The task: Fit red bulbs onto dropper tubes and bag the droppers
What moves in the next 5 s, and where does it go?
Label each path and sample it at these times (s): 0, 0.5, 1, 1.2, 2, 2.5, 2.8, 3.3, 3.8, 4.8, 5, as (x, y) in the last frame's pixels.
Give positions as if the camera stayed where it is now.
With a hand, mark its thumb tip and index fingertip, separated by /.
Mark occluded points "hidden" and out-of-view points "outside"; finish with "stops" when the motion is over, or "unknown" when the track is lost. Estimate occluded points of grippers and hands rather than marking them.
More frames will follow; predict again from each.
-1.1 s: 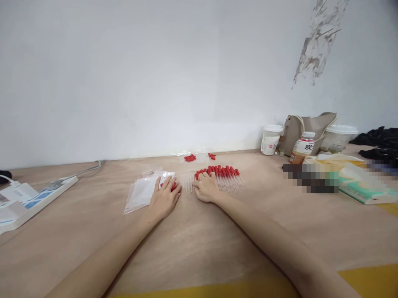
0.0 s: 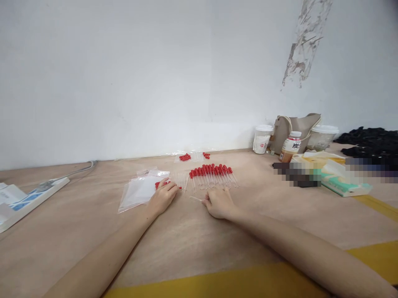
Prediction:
clear dropper tube: (198, 199) (204, 195) (201, 201) (201, 200) (202, 205) (201, 204) (203, 205) (202, 180) hidden hidden hidden
red rubber bulb: (179, 187) (189, 201) (189, 201) (189, 201) (189, 206) (190, 204) (194, 202) (200, 172) hidden hidden hidden
clear dropper tube: hidden hidden hidden hidden hidden hidden hidden hidden hidden (199, 197) (207, 200)
left hand: (176, 189)/(180, 191) (192, 204)/(194, 202) (192, 204)/(193, 203) (191, 203)/(193, 203) (196, 208)/(194, 210) (194, 207)/(194, 209) (187, 202)/(196, 194) (186, 206)/(192, 204) (188, 206)/(194, 204) (160, 182)/(161, 179) (159, 183)/(162, 180)
right hand: (204, 200)/(208, 202) (214, 197)/(206, 195) (208, 202)/(201, 201) (209, 201)/(202, 200) (210, 204)/(206, 207) (205, 204)/(206, 211) (209, 206)/(210, 211) (204, 175)/(206, 181) (196, 176)/(199, 180) (205, 201)/(208, 203) (213, 204)/(214, 205)

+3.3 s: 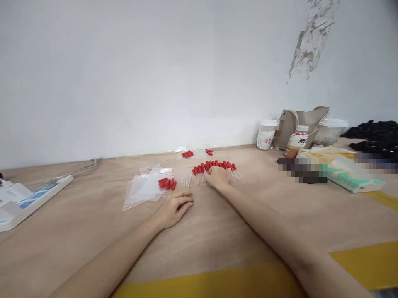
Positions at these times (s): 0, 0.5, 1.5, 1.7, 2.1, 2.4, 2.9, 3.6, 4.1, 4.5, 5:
clear dropper tube: hidden hidden (203, 194) (211, 197) (212, 198) (212, 192) (209, 196) (208, 196) (207, 201) (205, 202) (203, 203)
red rubber bulb: hidden hidden hidden hidden (162, 181) (158, 176) (196, 200) (195, 198) (195, 203) stops
left hand: (190, 203)/(196, 201) (192, 203)/(198, 201) (163, 179)/(164, 176) (162, 180)/(165, 177) (162, 182)/(165, 180) (158, 179)/(158, 170) (198, 203)/(202, 202) (198, 200)/(201, 198) (200, 204)/(201, 206) (200, 205)/(202, 207) (197, 203)/(199, 198)
right hand: (207, 172)/(209, 178) (199, 173)/(202, 176) (209, 197)/(212, 200) (217, 201)/(219, 202) (220, 199)/(221, 200) (222, 193)/(220, 193) (217, 197)/(213, 199) (215, 198)/(212, 200) (213, 200)/(208, 203) (209, 202)/(206, 206) (211, 205)/(211, 207)

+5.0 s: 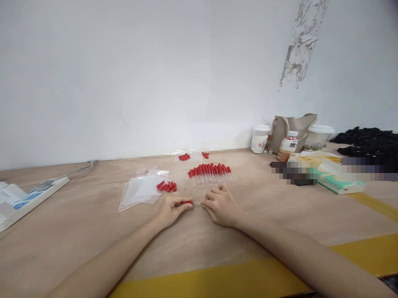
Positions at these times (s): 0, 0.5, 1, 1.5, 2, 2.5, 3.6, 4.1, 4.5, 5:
clear dropper tube: (198, 204) (198, 178) hidden hidden hidden hidden hidden hidden hidden hidden
red rubber bulb: (187, 203) (195, 171) hidden hidden hidden hidden hidden hidden hidden hidden
clear dropper tube: hidden hidden hidden hidden (185, 180) (203, 190) (200, 198) (199, 201) stops
red rubber bulb: hidden hidden hidden (161, 186) (161, 178) (191, 200) (189, 199) stops
left hand: (191, 204)/(194, 199) (188, 203)/(190, 202) (169, 185)/(169, 187) (160, 183)/(161, 184) (159, 180)/(162, 177) (194, 203)/(190, 201) (192, 201)/(193, 202) (194, 204)/(192, 205) (193, 205)/(193, 206) (190, 203)/(190, 199)
right hand: (205, 205)/(205, 208) (199, 176)/(200, 181) (193, 177)/(198, 181) (184, 178)/(186, 177) (188, 175)/(190, 178) (209, 193)/(203, 192) (207, 197)/(200, 199) (209, 199)/(203, 203) (203, 202)/(202, 207) (203, 202)/(204, 204)

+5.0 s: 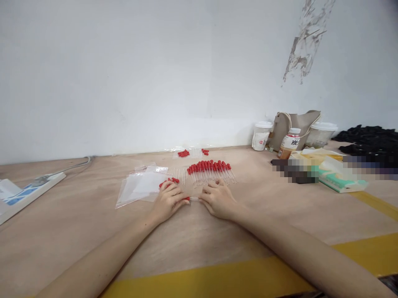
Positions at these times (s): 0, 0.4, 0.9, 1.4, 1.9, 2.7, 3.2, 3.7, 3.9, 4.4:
clear dropper tube: (196, 199) (205, 174) hidden hidden hidden hidden hidden hidden hidden hidden
red rubber bulb: (186, 199) (202, 167) hidden hidden hidden hidden hidden hidden hidden hidden
clear dropper tube: hidden hidden hidden (185, 182) (197, 193) (206, 195) (204, 190) (200, 194) (200, 195) (199, 198)
red rubber bulb: hidden hidden hidden (179, 182) (184, 188) (187, 194) (187, 196) (189, 197) (189, 197) (189, 200)
left hand: (189, 200)/(189, 197) (170, 183)/(169, 177) (173, 187)/(174, 180) (178, 186)/(180, 180) (183, 190)/(188, 184) (186, 196)/(192, 189) (190, 196)/(190, 195) (192, 198)/(192, 197) (193, 198)/(194, 200) (195, 202)/(194, 204)
right hand: (202, 199)/(203, 202) (205, 173)/(206, 180) (197, 172)/(201, 176) (188, 183)/(185, 183) (207, 199)/(198, 200) (214, 196)/(209, 188) (211, 191)/(207, 191) (208, 195)/(203, 196) (208, 196)/(201, 196) (210, 199)/(203, 200)

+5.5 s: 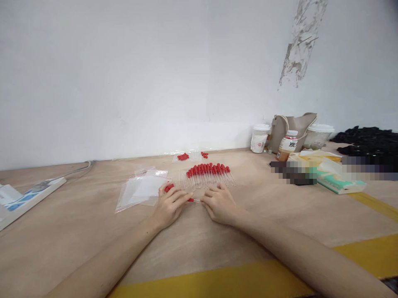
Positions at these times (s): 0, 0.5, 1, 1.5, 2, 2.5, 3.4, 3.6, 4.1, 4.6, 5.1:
clear dropper tube: (198, 200) (220, 174) (218, 177) hidden hidden hidden hidden hidden hidden hidden hidden
red rubber bulb: (190, 199) (218, 167) (216, 169) hidden hidden hidden hidden hidden hidden hidden hidden
clear dropper tube: hidden hidden hidden hidden hidden (185, 181) (212, 185) (212, 188) (210, 189) (205, 196) (205, 201)
red rubber bulb: hidden hidden hidden hidden hidden hidden (170, 187) (170, 184) (190, 203) (191, 198) (193, 202)
left hand: (184, 200)/(192, 195) (179, 196)/(184, 194) (181, 198)/(184, 196) (174, 191)/(175, 186) (172, 192)/(169, 182) (172, 190)/(174, 184) (174, 187)/(176, 186) (171, 184)/(174, 182) (192, 204)/(196, 195) (194, 200)/(194, 201) (196, 203)/(197, 205)
right hand: (205, 203)/(204, 204) (218, 171)/(220, 178) (214, 172)/(217, 175) (210, 177)/(211, 179) (190, 179)/(191, 182) (188, 179)/(190, 178) (219, 186)/(215, 186) (224, 188)/(217, 188) (225, 194)/(213, 189) (215, 197)/(211, 199) (211, 200)/(208, 203)

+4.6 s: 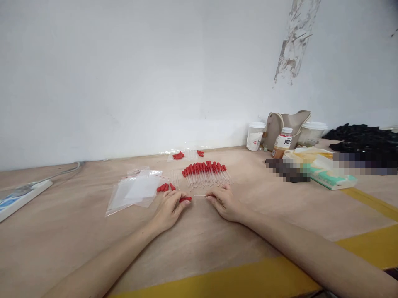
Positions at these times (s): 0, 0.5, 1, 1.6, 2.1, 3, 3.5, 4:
clear dropper tube: (201, 196) (200, 201) (199, 204) (197, 205) (202, 198) hidden hidden hidden
red rubber bulb: (186, 199) (188, 203) (187, 206) (185, 208) (192, 195) hidden hidden hidden
left hand: (189, 201)/(189, 202) (191, 204)/(192, 207) (192, 207)/(192, 209) (192, 209)/(192, 210) (186, 204)/(191, 190) (169, 193)/(168, 191) (168, 192)/(168, 187) (173, 189)/(175, 188)
right hand: (210, 197)/(207, 199) (207, 200)/(204, 203) (207, 202)/(204, 204) (205, 205)/(204, 210) (211, 199)/(210, 202) (198, 175)/(201, 179) (177, 183)/(179, 178) unknown

